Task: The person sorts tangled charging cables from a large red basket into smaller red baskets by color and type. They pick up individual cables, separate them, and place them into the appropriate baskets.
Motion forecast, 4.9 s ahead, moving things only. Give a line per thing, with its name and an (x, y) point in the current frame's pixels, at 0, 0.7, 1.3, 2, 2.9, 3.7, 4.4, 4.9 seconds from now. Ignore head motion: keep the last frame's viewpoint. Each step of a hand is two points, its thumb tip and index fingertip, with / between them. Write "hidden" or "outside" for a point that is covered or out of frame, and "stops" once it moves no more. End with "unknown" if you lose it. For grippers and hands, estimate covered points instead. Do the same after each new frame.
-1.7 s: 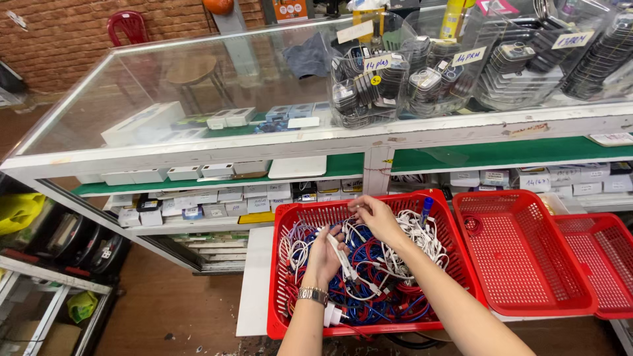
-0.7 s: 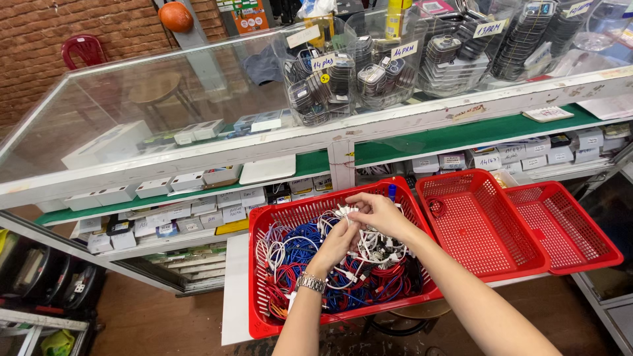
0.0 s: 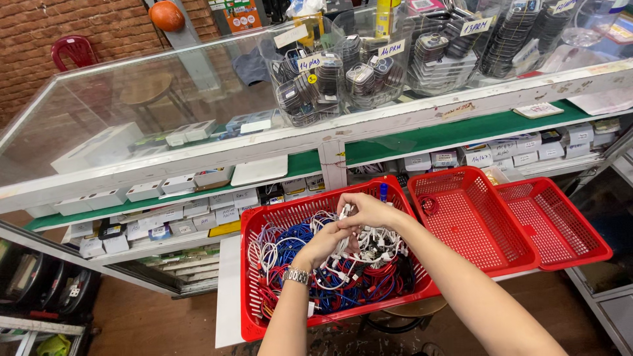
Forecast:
bundle of short white cables: (344, 229) (343, 238) (339, 234) (338, 230) (339, 235) (335, 226) (341, 233) (324, 239)
left hand: (351, 227)/(358, 233) (347, 228)/(356, 237) (337, 218)/(345, 208) (338, 218)/(351, 221) (331, 222)/(343, 220) (328, 210)/(335, 210) (342, 220)/(349, 217) (320, 221)/(328, 229)
right hand: (340, 225)/(341, 215) (356, 185)/(351, 188) (373, 170)/(364, 170) (341, 200)/(345, 198) (340, 226)/(335, 217) (360, 240)/(362, 236) (336, 215)/(337, 211) (359, 246)/(366, 240)

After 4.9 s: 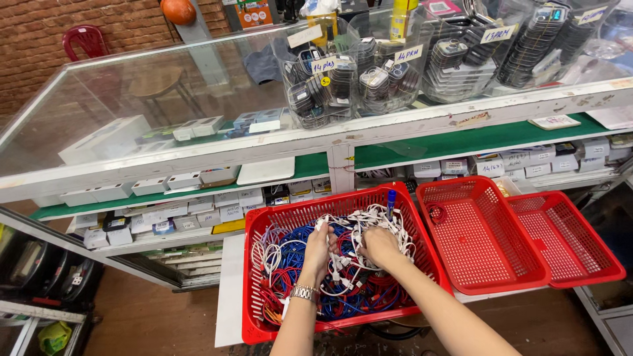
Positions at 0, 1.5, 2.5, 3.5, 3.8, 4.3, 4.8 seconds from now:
bundle of short white cables: (328, 242) (304, 236) (335, 220) (335, 234) (336, 234) (336, 229) (354, 238)
left hand: (325, 223)/(332, 232) (295, 217)/(304, 221) (335, 211)/(343, 212) (331, 216)/(340, 219) (337, 225)/(339, 216) (339, 216)/(348, 214) (363, 232)/(367, 237)
right hand: (363, 250)/(371, 245) (365, 240)/(366, 236) (347, 231)/(348, 238) (358, 202)/(355, 181) (354, 207)/(352, 194) (366, 227)/(360, 224) (346, 196)/(339, 191)

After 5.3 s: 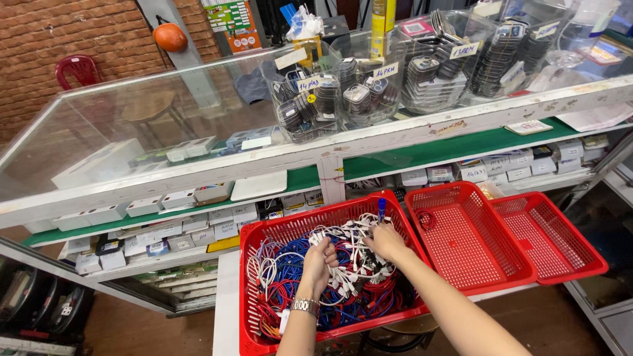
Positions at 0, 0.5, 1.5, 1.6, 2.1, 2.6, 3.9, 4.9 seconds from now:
bundle of short white cables: (326, 255) (327, 257) (308, 255) (305, 256) (332, 251) (332, 240) (349, 245) (331, 250)
left hand: (326, 238)/(326, 248) (327, 237)/(329, 241) (304, 235)/(312, 247) (302, 237)/(309, 247) (320, 223)/(330, 233) (336, 228)/(338, 236) (340, 215)/(352, 224) (331, 228)/(337, 234)
right hand: (362, 237)/(368, 228) (349, 223)/(350, 226) (360, 244)/(358, 235) (356, 242)/(354, 235) (339, 246)/(338, 252) (340, 240)/(344, 241) (357, 235)/(357, 238) (348, 231)/(342, 228)

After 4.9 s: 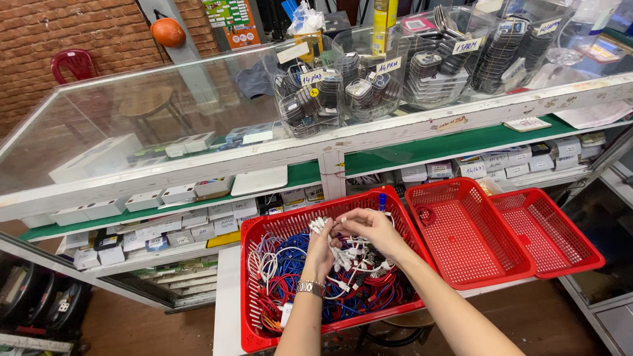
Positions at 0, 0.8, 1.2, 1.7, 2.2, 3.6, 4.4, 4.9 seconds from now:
bundle of short white cables: (329, 242) (330, 241) (318, 241) (337, 237) (322, 250) (329, 245) (313, 254) (328, 241)
left hand: (330, 221)/(335, 227) (329, 227)/(338, 230) (314, 221)/(323, 229) (346, 221)/(354, 227) (326, 235)/(335, 235) (328, 229)/(340, 230) (308, 234)/(318, 240) (323, 219)/(333, 225)
right hand: (347, 223)/(340, 220) (331, 240)/(336, 228) (371, 235)/(372, 229) (359, 207)/(353, 211) (347, 240)/(351, 234) (341, 230)/(337, 227) (359, 240)/(360, 239) (341, 222)/(339, 227)

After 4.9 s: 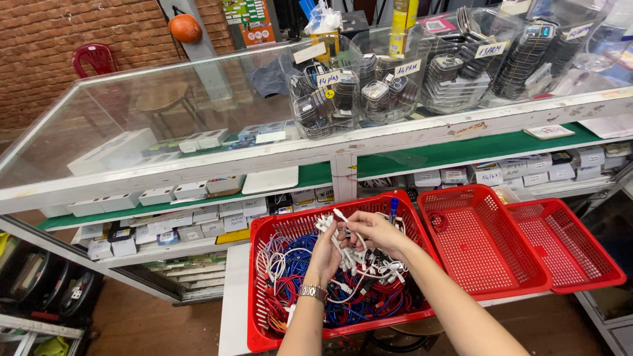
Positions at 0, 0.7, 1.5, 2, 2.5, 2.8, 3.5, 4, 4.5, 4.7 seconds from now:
bundle of short white cables: (336, 242) (327, 236) (306, 250) (340, 246) (338, 237) (340, 240) (353, 256) (331, 251) (337, 238) (336, 239)
left hand: (332, 220)/(342, 227) (314, 215)/(324, 222) (297, 232)/(308, 240) (332, 225)/(346, 229) (330, 221)/(343, 226) (337, 222)/(352, 232) (355, 234)/(361, 244) (328, 230)/(333, 238) (323, 214)/(331, 216) (331, 214)/(333, 223)
right hand: (350, 224)/(348, 229) (356, 248)/(351, 255) (355, 219)/(356, 223) (365, 192)/(361, 195) (359, 223)/(360, 246) (345, 227)/(347, 225) (334, 228)/(329, 229) (382, 237)/(379, 233) (355, 230)/(352, 219) (357, 241)/(354, 231)

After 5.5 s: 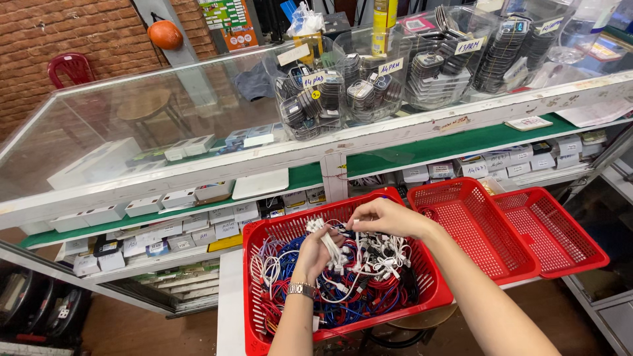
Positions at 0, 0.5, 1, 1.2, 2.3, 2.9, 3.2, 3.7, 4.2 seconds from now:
bundle of short white cables: (328, 243) (340, 247) (354, 252) (352, 244) (422, 227) (456, 202) (466, 198) (480, 200) (477, 200)
left hand: (322, 227)/(332, 225) (341, 232)/(349, 235) (358, 232)/(364, 238) (357, 229)/(359, 236) (430, 217)/(434, 219) (446, 181)/(454, 186) (461, 180)/(468, 188) (473, 185)/(482, 192) (472, 184)/(478, 190)
right hand: (354, 226)/(349, 225) (341, 223)/(336, 211) (343, 210)/(331, 213) (349, 221)/(341, 204) (419, 206)/(406, 205) (467, 210)/(455, 195) (494, 184)/(488, 181) (474, 199)/(467, 197) (478, 188)/(476, 186)

